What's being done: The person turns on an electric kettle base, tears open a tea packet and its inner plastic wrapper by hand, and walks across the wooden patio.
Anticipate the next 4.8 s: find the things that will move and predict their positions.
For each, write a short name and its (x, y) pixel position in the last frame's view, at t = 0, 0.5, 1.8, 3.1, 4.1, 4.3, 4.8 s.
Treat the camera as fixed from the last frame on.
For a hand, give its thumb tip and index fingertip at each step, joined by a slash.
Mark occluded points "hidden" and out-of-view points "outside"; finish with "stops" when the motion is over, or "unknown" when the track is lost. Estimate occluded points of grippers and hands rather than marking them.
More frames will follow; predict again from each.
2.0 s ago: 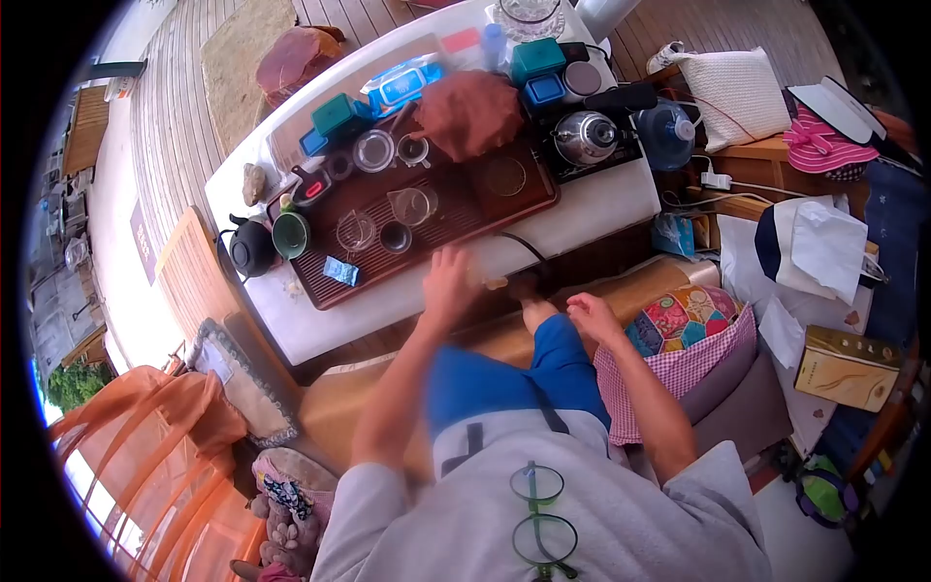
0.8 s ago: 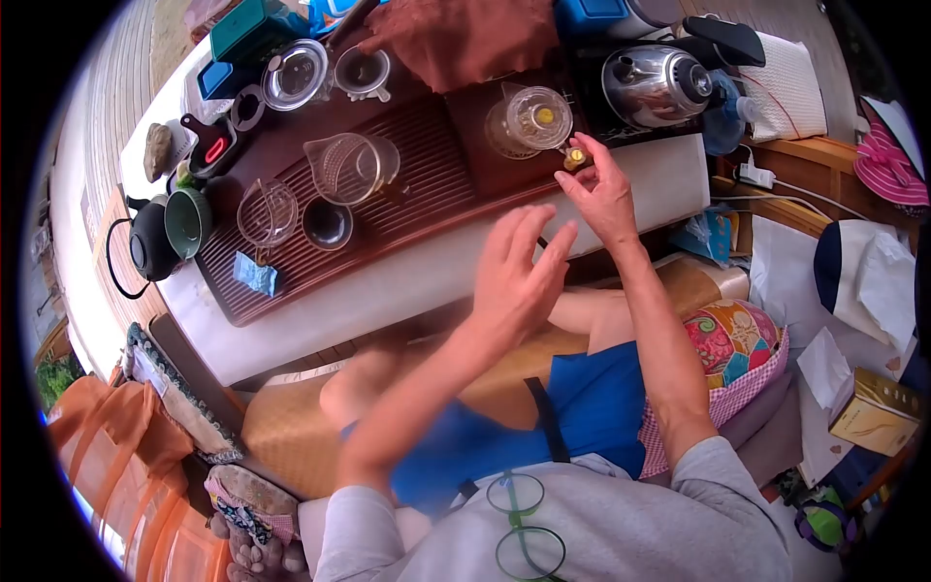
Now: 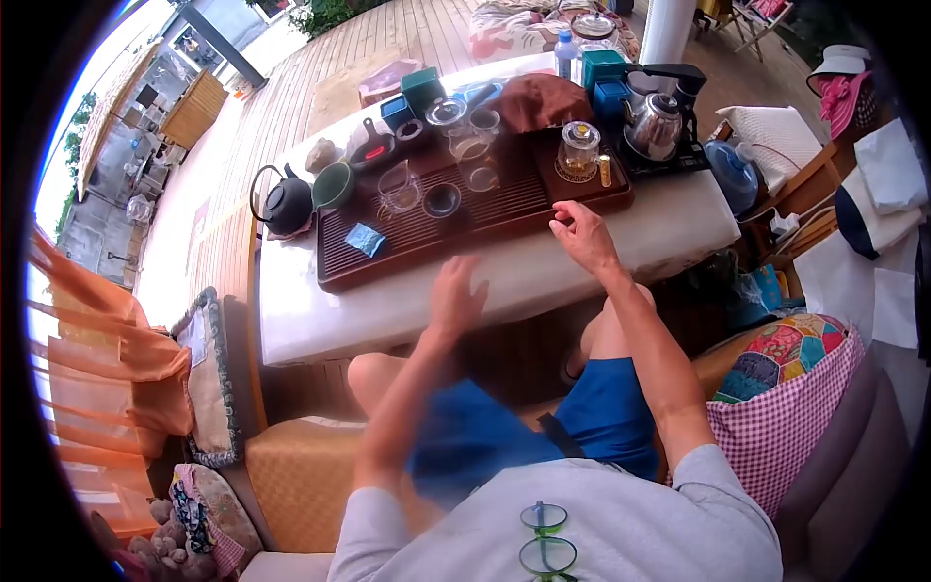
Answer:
blue tea packet: (365, 239) (365, 239) (365, 239) (461, 188) (515, 235) (510, 234) (493, 212)
tall glass pitcher with wooden handle: (474, 159) (476, 157) (424, 143) stops
left hand: (483, 283)/(478, 259) (442, 214)/(424, 193) (379, 197)/(365, 187) (438, 206)/(440, 190) (494, 197)/(495, 195) (488, 199)/(493, 192) (482, 196)/(478, 195)
right hand: (553, 223)/(556, 205) (487, 170)/(493, 160) (451, 189)/(455, 186) (459, 170)/(459, 173) (502, 189)/(504, 197) (498, 187)/(501, 195) (691, 121)/(697, 103)

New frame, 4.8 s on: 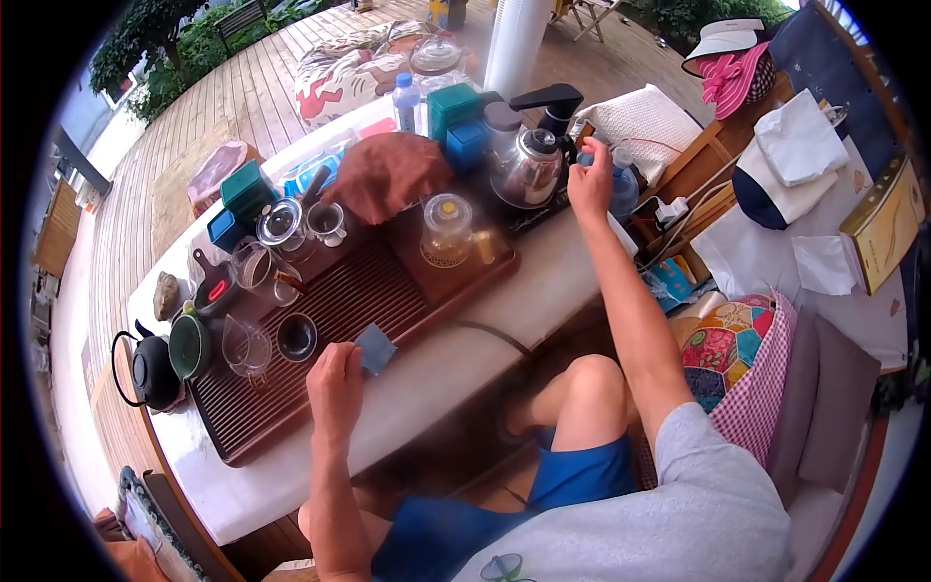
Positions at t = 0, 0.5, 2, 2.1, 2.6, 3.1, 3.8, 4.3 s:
blue tea packet: (374, 349) (361, 347) (369, 343) (369, 343) (368, 344) (368, 346) (380, 347) (385, 366)
right hand: (579, 162)/(584, 137) (572, 147)/(572, 130) (590, 213)/(584, 182) (589, 213)/(583, 182) (583, 215)/(578, 184) (589, 231)/(593, 206) (549, 234)/(550, 225) (381, 352)/(381, 344)

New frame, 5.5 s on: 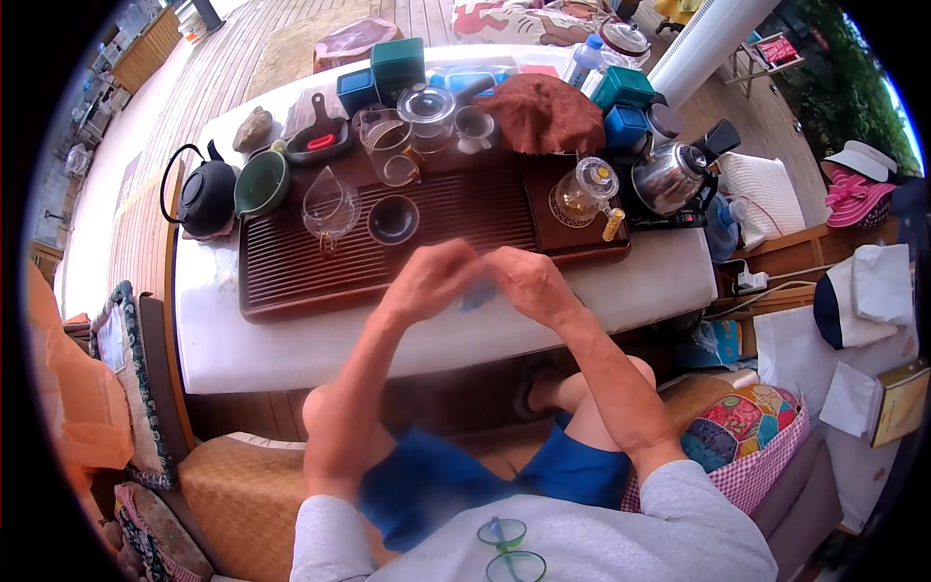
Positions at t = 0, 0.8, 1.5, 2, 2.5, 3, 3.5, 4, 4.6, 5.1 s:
blue tea packet: (479, 291) (482, 323) (447, 317) (456, 319) (461, 331) (465, 282) (489, 405) (492, 288) (440, 252) (427, 240)
small blue packet strip: hidden hidden hidden hidden hidden hidden hidden hidden (478, 420) (483, 236)
left hand: (480, 266)/(473, 272) (473, 280)/(469, 287) (472, 284)/(454, 298) (465, 272)/(449, 294) (472, 271)/(452, 301) (478, 298)/(468, 291) (476, 404)/(479, 399) (485, 305)/(477, 303) (443, 260)/(432, 263) (432, 243)/(430, 247)
right hand: (490, 272)/(489, 263) (479, 268)/(477, 286) (460, 291)/(457, 300) (459, 300)/(474, 304) (473, 305)/(494, 309) (481, 287)/(486, 285) (487, 443)/(495, 432) (494, 271)/(491, 283) (484, 446)/(483, 434) (484, 255)/(488, 238)

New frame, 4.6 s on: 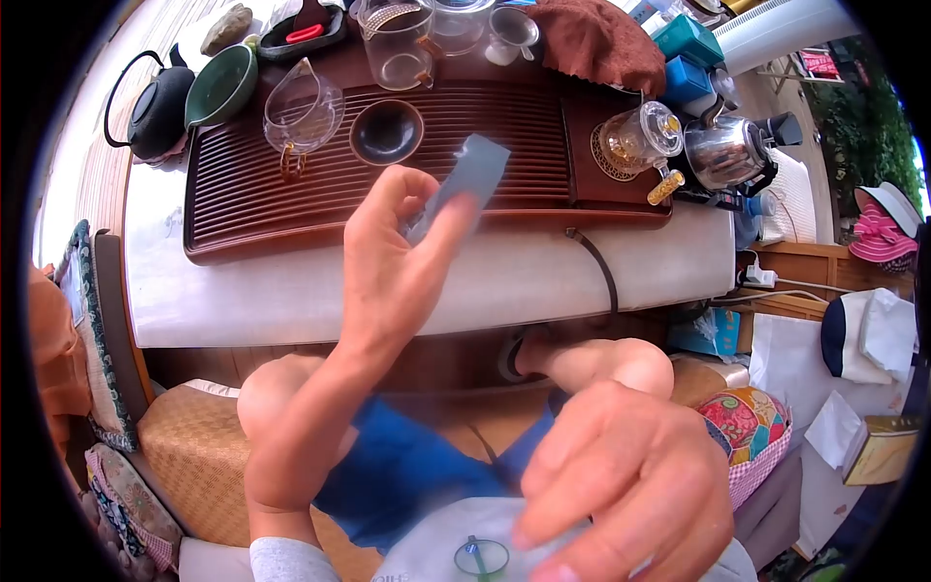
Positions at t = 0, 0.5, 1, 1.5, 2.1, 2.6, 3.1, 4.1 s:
blue tea packet: (463, 186) (442, 165) (490, 174) (502, 181) (483, 197) (472, 165) (485, 166) (502, 177)
small blue packet strip: (560, 546) (535, 172) (524, 199) (528, 203) (547, 214) (538, 219) (526, 217) (569, 212)
left hand: (467, 200)/(445, 202) (452, 170)/(443, 175) (498, 236)/(493, 170) (463, 204)/(476, 161) (462, 199)/(486, 200) (479, 197)/(462, 155) (465, 203)/(461, 172) (472, 202)/(464, 212)
right hand: outside (534, 202)/(540, 176) (485, 200)/(483, 191) (492, 200)/(484, 201) (515, 205)/(502, 206) (503, 206)/(503, 186) (493, 195)/(502, 189) (520, 190)/(528, 208)

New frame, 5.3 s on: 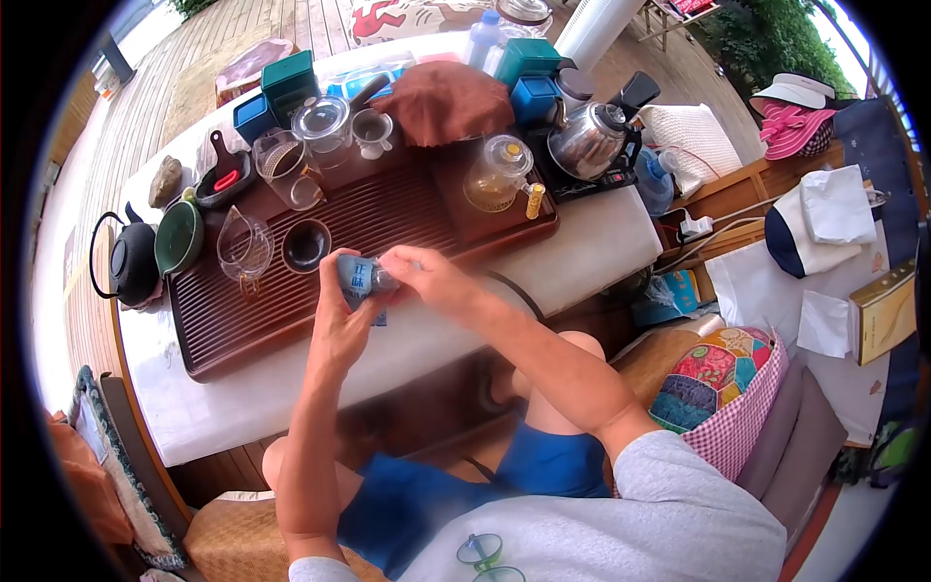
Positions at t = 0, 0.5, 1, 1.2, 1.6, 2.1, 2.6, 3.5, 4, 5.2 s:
glass teapot lid with yellow knob: (508, 154) (508, 154) (508, 154) (508, 154) (508, 154) (505, 153) (396, 197) (371, 240) stops
blue tea packet: (358, 279) (347, 305) (363, 331) (352, 327) (350, 333) (350, 339) (306, 327) (315, 338) (347, 327) (368, 323)
small blue packet strip: (416, 266) (444, 237) (402, 269) (422, 249) (549, 169) (522, 164) (435, 202) (409, 224) (407, 245) (422, 259)
clear plastic pouch of tea leaves: (384, 275) (391, 234) (366, 273) (349, 277) (348, 282) (346, 286) (301, 267) (301, 290) (353, 269) (379, 263)
left hand: (386, 290)/(357, 258) (309, 252)/(349, 295) (367, 271)/(372, 268) (351, 261)/(355, 274) (357, 277)/(352, 280) (357, 281)/(351, 281) (292, 255)/(302, 273) (312, 278)/(314, 284) (345, 272)/(350, 282) (371, 262)/(376, 261)
right hand: (380, 267)/(374, 279) (403, 242)/(400, 230) (372, 302)/(372, 271) (388, 262)/(385, 251) (529, 149)/(547, 128) (505, 156)/(517, 142) (406, 193)/(398, 195) (376, 219)/(376, 218) (375, 256)/(362, 239) (389, 267)/(394, 261)

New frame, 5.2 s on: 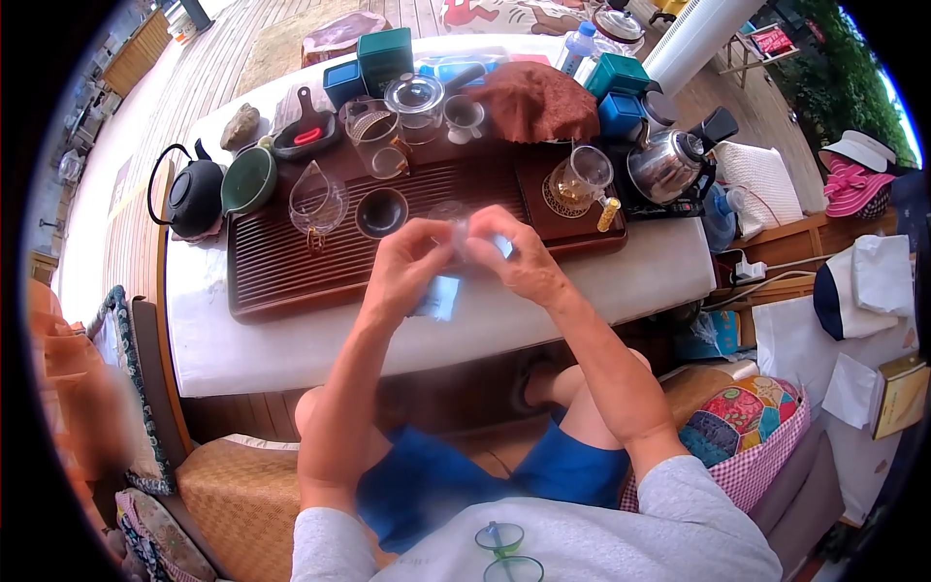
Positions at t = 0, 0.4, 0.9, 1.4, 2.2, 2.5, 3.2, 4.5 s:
blue tea packet: (436, 297) (436, 312) (423, 318) (425, 310) (452, 310) (457, 291) (440, 303) (407, 289)
small blue packet strip: (502, 246) (496, 253) (486, 249) (472, 260) (484, 243) (489, 237) (479, 259) (470, 270)
clear plastic pouch of tea leaves: (460, 242) (456, 247) (443, 242) (439, 247) (447, 247) (449, 231) (446, 235) (427, 233)
left hand: (451, 239)/(456, 239) (460, 258)/(449, 253) (432, 250)/(423, 249) (433, 255)/(432, 250) (438, 253)/(432, 246) (435, 233)/(427, 232) (439, 247)/(429, 247) (399, 242)/(397, 240)
right hand: (469, 247)/(474, 243) (459, 257)/(466, 253) (454, 245)/(461, 247) (443, 246)/(452, 244) (455, 245)/(462, 243) (466, 227)/(472, 228) (460, 240)/(463, 236) (441, 243)/(447, 238)

